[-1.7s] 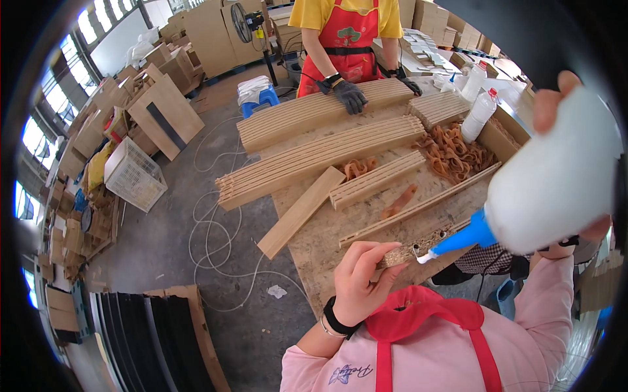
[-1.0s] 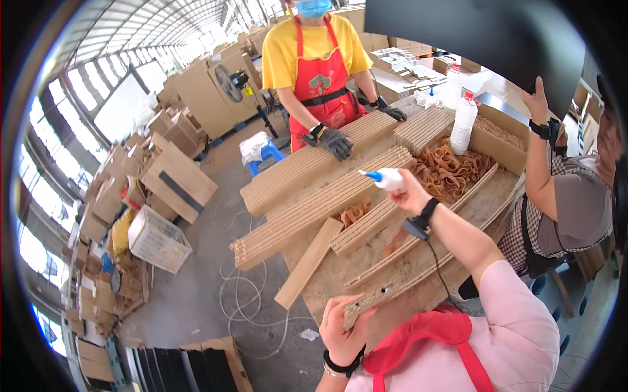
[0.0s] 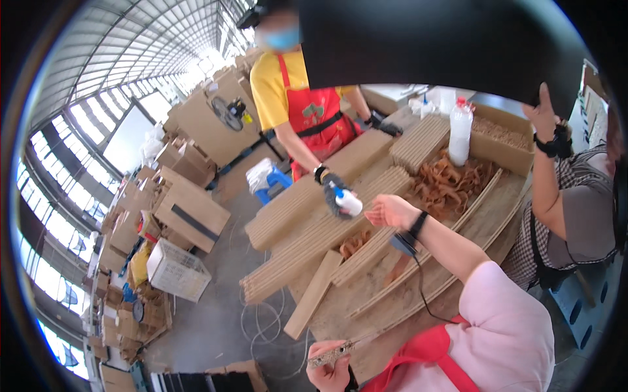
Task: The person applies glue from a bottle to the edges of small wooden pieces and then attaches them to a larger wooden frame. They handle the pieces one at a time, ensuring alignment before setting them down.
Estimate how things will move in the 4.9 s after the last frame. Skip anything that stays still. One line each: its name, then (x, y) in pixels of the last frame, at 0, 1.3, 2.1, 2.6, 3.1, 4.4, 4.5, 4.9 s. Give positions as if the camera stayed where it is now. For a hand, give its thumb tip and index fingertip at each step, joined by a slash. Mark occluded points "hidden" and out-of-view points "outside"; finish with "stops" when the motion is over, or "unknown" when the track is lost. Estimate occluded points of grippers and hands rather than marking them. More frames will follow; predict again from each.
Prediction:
large black panel: (437, 44) (462, 133) (386, 167) (352, 186) (323, 229) (311, 230) (310, 232) (380, 295)
left hand: (344, 355)/(336, 347) (368, 345)/(346, 343) (355, 340)/(339, 334) (355, 341)/(343, 332) (356, 343)/(336, 337) (368, 346)/(345, 340) (366, 347)/(343, 341) (367, 354)/(344, 347)
right hand: (374, 200)/(367, 207) (547, 275)/(571, 97) (483, 317)/(511, 241) (478, 317)/(509, 246) (468, 314)/(495, 257) (445, 322)/(469, 284) (435, 334)/(459, 301) (440, 326)/(470, 291)

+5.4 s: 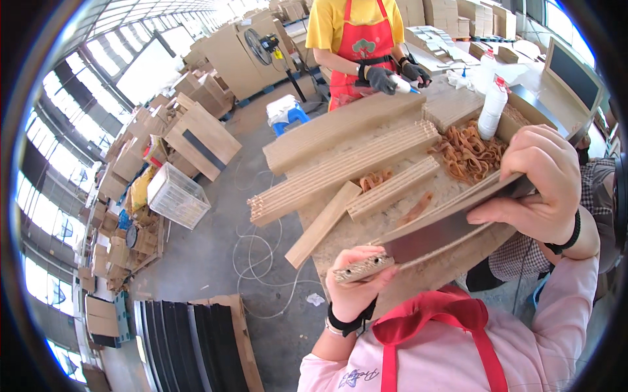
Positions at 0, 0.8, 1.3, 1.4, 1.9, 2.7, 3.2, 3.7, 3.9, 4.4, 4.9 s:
wooden frame with drilled side piece: (363, 267) (351, 279) (353, 281) (350, 283) (334, 293) (329, 282) (328, 289) (338, 288) (339, 288) (345, 287) (368, 269)
large black panel: (456, 220) (450, 236) (453, 238) (455, 239) (455, 235) (464, 217) (463, 225) (471, 223) (473, 221) (472, 223) (473, 215)
left hand: (394, 270)/(374, 258) (391, 276)/(368, 262) (394, 279)/(359, 254) (392, 281)/(344, 250) (375, 279)/(366, 270) (383, 276)/(375, 263) (379, 274)/(377, 265) (385, 271)/(383, 265) (387, 272)/(385, 264) (392, 276)/(386, 262) (407, 271)/(377, 254)
right hand: (475, 221)/(512, 178) (469, 250)/(491, 203) (466, 254)/(495, 204) (466, 257)/(494, 204) (449, 259)/(485, 207) (497, 209)/(508, 167) (502, 223)/(522, 190) (508, 218)/(526, 187) (508, 218)/(525, 187) (501, 220)/(523, 191) (479, 239)/(501, 197)

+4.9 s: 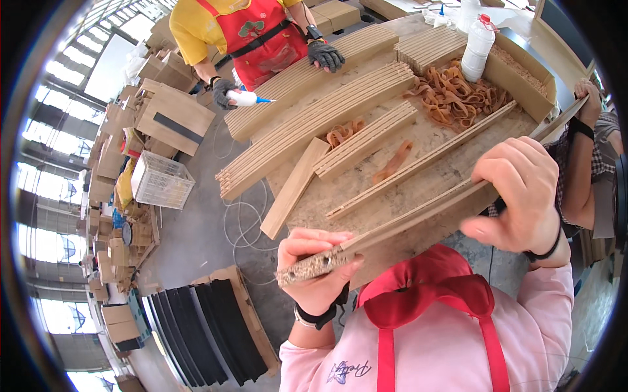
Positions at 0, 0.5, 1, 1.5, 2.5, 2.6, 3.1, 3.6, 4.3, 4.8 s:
wooden frame with drilled side piece: (316, 265) (333, 259) (337, 247) (329, 236) (326, 253) (327, 252) (327, 248) (332, 243) (327, 245) (324, 255)
large black panel: (446, 201) (451, 188) (447, 177) (428, 161) (474, 191) (476, 190) (478, 189) (475, 190) (444, 174) (441, 191)
left hand: (366, 263)/(326, 246) (338, 284)/(332, 264) (332, 282)/(326, 268) (321, 259)/(315, 245) (330, 250)/(312, 253) (325, 252)/(311, 254) (331, 243)/(311, 250) (324, 272)/(317, 252) (331, 263)/(318, 246) (350, 253)/(320, 246)
right hand: (452, 240)/(490, 174) (447, 268)/(490, 190) (481, 209)/(484, 183) (450, 178)/(476, 158) (528, 135)/(534, 129) (539, 127)/(545, 122) (542, 124)/(547, 118) (570, 200)/(563, 129) (499, 161)/(510, 138) (495, 182)/(521, 151)

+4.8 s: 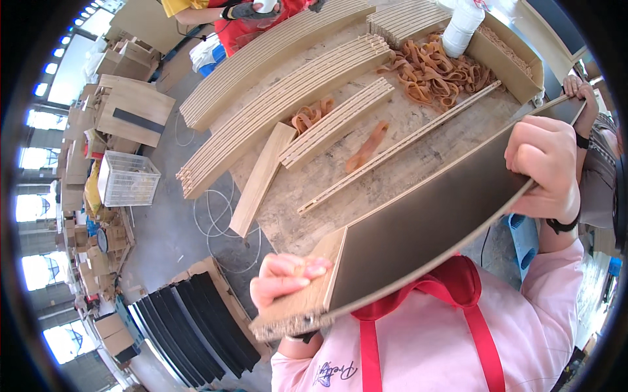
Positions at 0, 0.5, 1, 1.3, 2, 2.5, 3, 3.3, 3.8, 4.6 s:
wooden frame with drilled side piece: (306, 289) (313, 276) (310, 266) (305, 286) (290, 292) (293, 302) (295, 302) (283, 296) (352, 287) (327, 294)
large black panel: (442, 216) (455, 216) (513, 209) (511, 206) (456, 207) (466, 194) (447, 211) (438, 214) (408, 232) (448, 241)
left hand: (335, 286)/(300, 277) (356, 272)/(309, 267) (358, 267)/(311, 257) (356, 279)/(309, 273) (342, 274)/(301, 266) (332, 287)/(287, 277) (346, 293)/(294, 275) (346, 277)/(299, 261) (358, 284)/(331, 266) (345, 291)/(311, 261)
right hand: (498, 199)/(533, 171) (481, 211)/(534, 181) (419, 246)/(447, 228) (422, 255)/(453, 246) (446, 199)/(453, 188) (444, 180)/(453, 159) (405, 211)/(405, 194) (388, 258)/(373, 251) (492, 220)/(475, 182) (524, 70)/outside

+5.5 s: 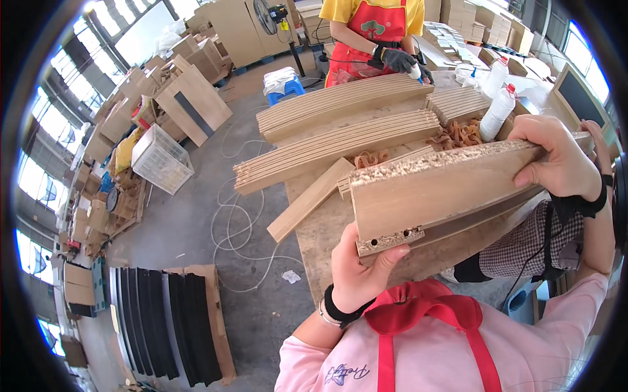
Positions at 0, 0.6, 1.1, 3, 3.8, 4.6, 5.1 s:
wooden frame with drilled side piece: (390, 242) (390, 247) (382, 250) (388, 227) (415, 210) (389, 239) (387, 226)
large black panel: (481, 218) (478, 219) hidden (448, 219) (456, 238) (449, 227) (475, 212)
long wooden rail with dowels: (471, 176) (472, 197) (467, 205) (440, 177) (452, 164) (464, 181) (466, 167)
left hand: (402, 249)/(379, 224) (403, 250)/(381, 224) (406, 244)/(386, 221) (403, 227)/(361, 211) (422, 223)/(395, 202) (415, 228)/(377, 206) (408, 228)/(373, 209)
right hand: (518, 188)/(516, 146) (521, 203)/(526, 161) (520, 201)/(524, 157) (474, 180)/(469, 157) (460, 195)/(441, 172) (458, 208)/(445, 172) (511, 149)/(507, 107)

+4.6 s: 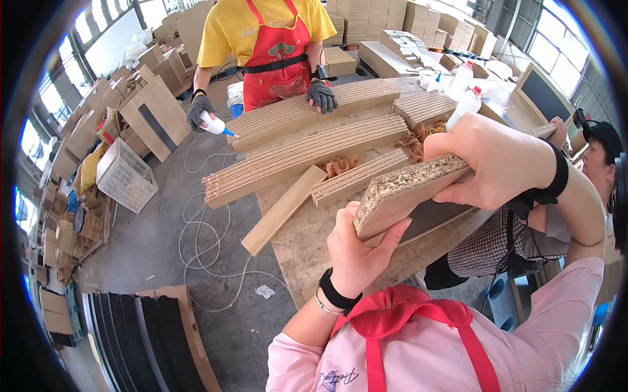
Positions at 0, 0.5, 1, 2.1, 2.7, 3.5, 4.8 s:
wooden frame with drilled side piece: (383, 235) (379, 222) (373, 224) (390, 245) (388, 235) (346, 254) (394, 248)
large black panel: (442, 216) (461, 201) (455, 212) hidden (425, 232) hidden (504, 207)
long wooden rail with dowels: (442, 176) (447, 164) (444, 175) (429, 201) (430, 177) (435, 212) (504, 181)
left hand: (406, 222)/(368, 204) (398, 222)/(363, 207) (398, 225)/(361, 211) (405, 240)/(383, 209) (401, 231)/(377, 208) (296, 175)/(291, 179) (352, 114)/(344, 95)
right hand: (451, 196)/(436, 164) (501, 137)/(491, 103) (501, 153)/(482, 123) (410, 226)/(413, 193) (397, 215)/(398, 154) (463, 202)/(480, 155) (446, 204)/(469, 174)

